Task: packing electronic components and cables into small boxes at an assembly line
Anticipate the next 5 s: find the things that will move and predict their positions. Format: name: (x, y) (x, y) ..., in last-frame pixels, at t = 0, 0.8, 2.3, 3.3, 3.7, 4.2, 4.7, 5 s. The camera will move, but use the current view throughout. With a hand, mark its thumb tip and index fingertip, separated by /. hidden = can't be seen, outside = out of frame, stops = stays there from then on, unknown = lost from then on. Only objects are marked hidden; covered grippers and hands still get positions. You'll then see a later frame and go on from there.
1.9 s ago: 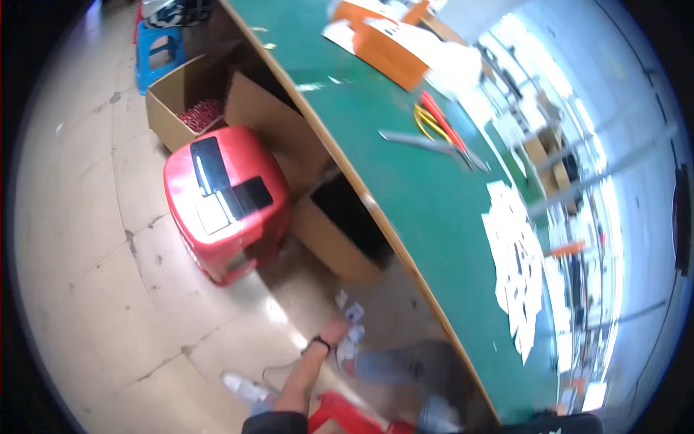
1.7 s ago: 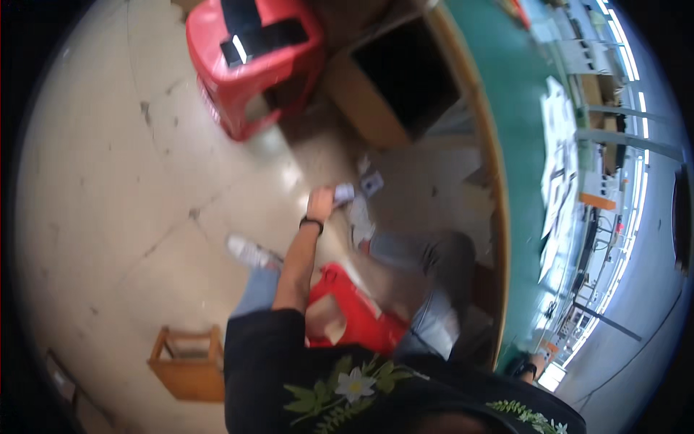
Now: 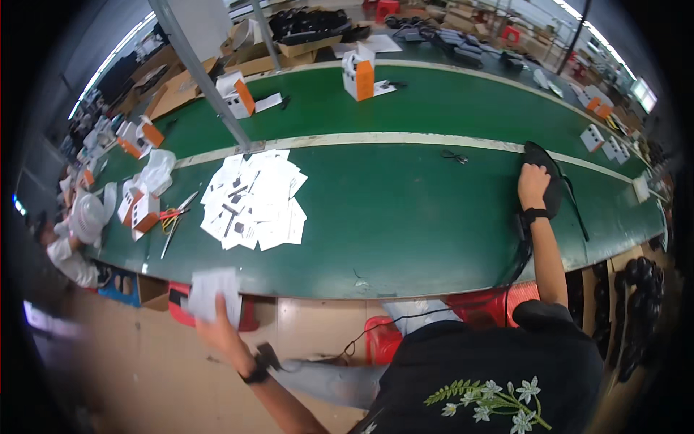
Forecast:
white and orange box: (359, 76) (359, 76) (405, 182) (402, 174) (410, 186) (415, 182) (417, 173) (464, 125)
coiled black cable: (397, 85) (397, 85) (429, 161) (390, 172) hidden hidden hidden hidden
left hand: (221, 294)/(212, 292) (360, 137)/(334, 107) (396, 186)/(383, 154) (367, 166)/(353, 140) (395, 208)/(402, 177) (394, 212)/(403, 186) (399, 220)/(411, 191) (425, 156)/(425, 135)
right hand: (527, 171)/(527, 174) (512, 137)/(512, 129) (424, 165)/(425, 157) (414, 199)/(409, 184) (423, 199)/(417, 167) (422, 197)/(414, 185) (425, 209)/(418, 184) (460, 137)/(460, 118)

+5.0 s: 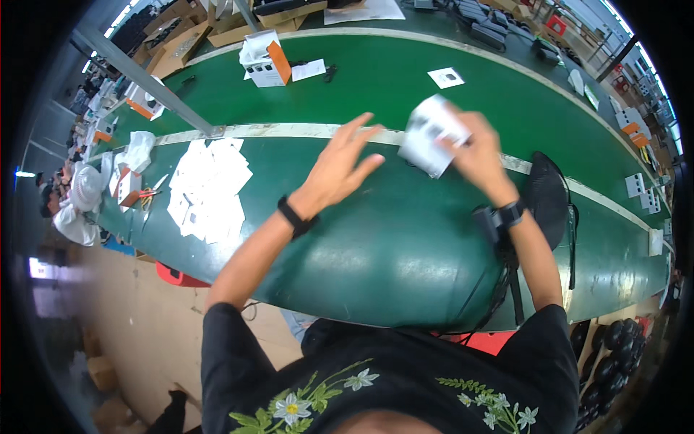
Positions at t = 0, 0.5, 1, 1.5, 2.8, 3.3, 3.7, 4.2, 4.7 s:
white and orange box: (434, 136) (545, 131) stops
white and orange box: (266, 61) (266, 61) (266, 61) (266, 61) (339, 205) (347, 207) (345, 213) (344, 222) (339, 218)
coiled black cable: (409, 164) (384, 159) (207, 266) (244, 161) (321, 220) (347, 220) hidden hidden hidden
white folded leaflet: (446, 78) (465, 82) hidden hidden hidden hidden hidden hidden hidden
left hand: (380, 166)/(387, 138) (381, 167)/(384, 159) (214, 259)/(214, 252) (247, 165)/(240, 160) (342, 244)/(288, 200) (328, 229)/(320, 218) (338, 236)/(326, 200) (335, 233)/(340, 218) (328, 234)/(340, 221)
right hand: (442, 142)/(449, 116) (462, 79)/(475, 60) (384, 86)/(376, 81) (253, 158)/(248, 146) (345, 220)/(326, 211) (345, 226)/(342, 209) (366, 234)/(354, 220) (368, 227)/(360, 218) (364, 229)/(350, 216)

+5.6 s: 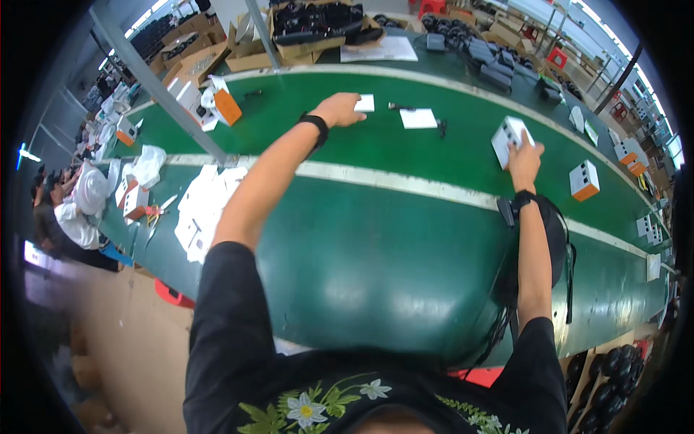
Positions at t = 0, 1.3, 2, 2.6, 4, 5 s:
white and orange box: (512, 141) (547, 167) stops
white and orange box: (222, 103) (222, 103) (222, 103) (268, 140) (327, 264) (343, 273)
coiled black cable: (442, 128) (442, 128) (449, 113) (454, 101) (342, 262) hidden
white folded leaflet: (364, 103) (294, 192) hidden hidden hidden hidden
white folded leaflet: (418, 118) (300, 180) hidden hidden hidden hidden
left hand: (360, 120)/(355, 103) (290, 184)/(308, 182) (243, 147)/(217, 132) (291, 157)/(246, 126) (326, 276)/(309, 253) (336, 297)/(335, 281)
right hand: (504, 143)/(518, 127) (315, 188)/(310, 155) (463, 139)/(478, 131) (459, 106)/(460, 89) (338, 288)/(323, 249) (372, 292)/(362, 278)

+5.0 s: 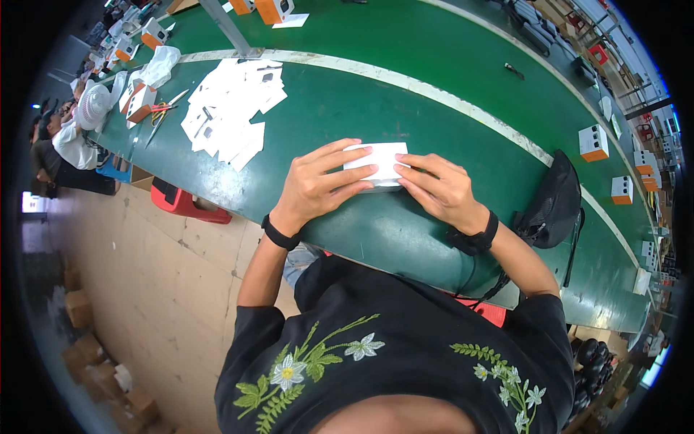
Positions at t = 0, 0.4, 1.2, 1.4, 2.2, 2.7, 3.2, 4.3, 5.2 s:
white and orange box: (376, 165) (382, 153) (596, 146) stops
white and orange box: (275, 10) (275, 10) (275, 10) (275, 10) (275, 10) (328, 7) (348, 143) (385, 136) (391, 134)
coiled black cable: (514, 71) (514, 71) (522, 80) (524, 82) (550, 47) (557, 64) (465, 50) (382, 132) (385, 132)
white folded leaflet: (291, 21) (291, 21) (360, 36) (345, 37) hidden hidden hidden hidden hidden
left hand: (367, 185)/(372, 164) (357, 189)/(372, 148) (370, 58)/(360, 48) (351, 53)/(334, 32) (266, 71)/(245, 48) (332, 24)/(298, 4) (382, 174)/(306, 133) (404, 179)/(407, 154) (386, 151)/(369, 111)
right hand: (406, 188)/(402, 167) (407, 177)/(409, 155) (543, 109)/(544, 87) (528, 95)/(525, 82) (559, 54)/(554, 43) (569, 77)/(567, 62) (502, 47)/(496, 28) (415, 144)/(415, 133) (414, 170)/(414, 154)

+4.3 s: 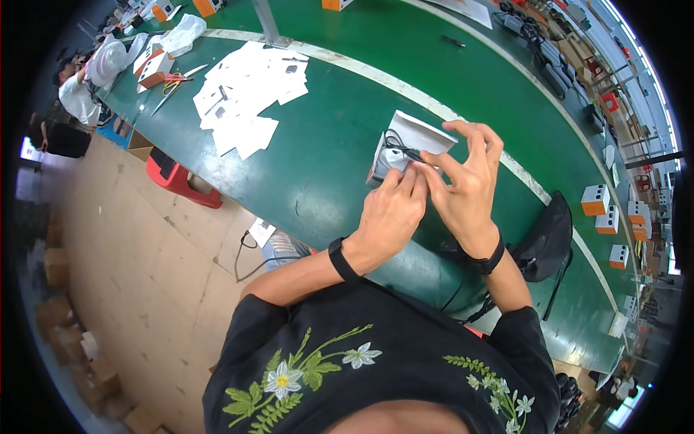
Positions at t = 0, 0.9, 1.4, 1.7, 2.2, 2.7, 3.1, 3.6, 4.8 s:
white and orange box: (407, 152) (414, 152) (408, 168) (404, 167) (394, 175) (402, 169) (529, 129) (578, 176) (578, 176)
white and orange box: (336, 4) (336, 4) (336, 4) (336, 4) (336, 4) (336, 4) (336, 4) (336, 4) (414, 134)
coiled black cable: (453, 41) (453, 41) (453, 41) (453, 41) (453, 41) (453, 41) (453, 41) (453, 41) (522, 73)
white folded leaflet: (261, 231) (261, 231) (261, 231) (261, 231) (261, 231) (261, 236) (162, 216) hidden hidden
left hand: (412, 196)/(419, 172) (401, 166)/(394, 124) (388, 192)/(403, 172) (382, 190)/(400, 176) (358, 197)/(364, 157) (282, 241)/(275, 228) (179, 220)/(170, 210) (321, 68)/(316, 53) (398, 169)/(371, 111)
right hand: (431, 164)/(434, 154) (424, 189)/(427, 174) (423, 191)/(430, 164) (421, 193)/(421, 172) (415, 192)/(403, 170) (410, 196)/(405, 170) (536, 136)/(551, 127) (538, 109)/(550, 95) (520, 73)/(520, 69)

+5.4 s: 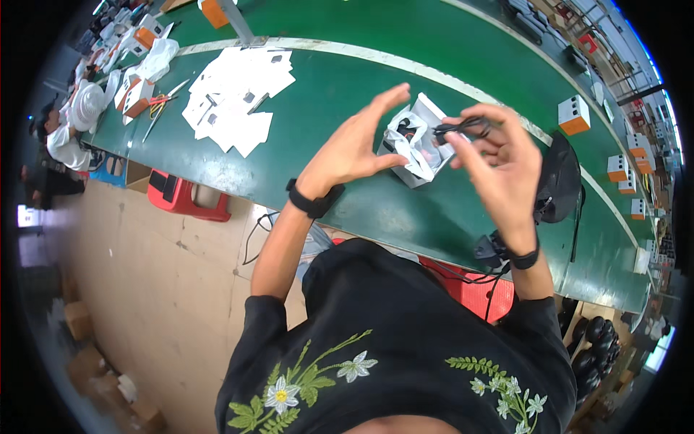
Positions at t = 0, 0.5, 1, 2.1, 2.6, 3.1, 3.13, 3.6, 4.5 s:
white and orange box: (418, 141) (428, 149) (429, 150) (429, 162) (424, 153) (430, 153) (429, 150) (570, 89) (551, 85)
coiled black cable: (463, 128) (438, 147) (414, 145) hidden hidden hidden hidden hidden hidden
left hand: (409, 157)/(403, 85) (424, 164)/(404, 109) (416, 169)/(403, 132) (422, 182)/(435, 164) (410, 175)/(428, 162) (407, 178)/(432, 162) (407, 179)/(432, 161) (369, 133)/(378, 96) (366, 30)/(362, 12)
right hand: (458, 138)/(468, 109) (444, 151)/(458, 134) (452, 144)/(448, 131) (453, 180)/(465, 159) (448, 180)/(446, 159) (439, 184)/(440, 144) (436, 183)/(435, 140) (565, 93)/(585, 91) (399, 31)/(402, 26)

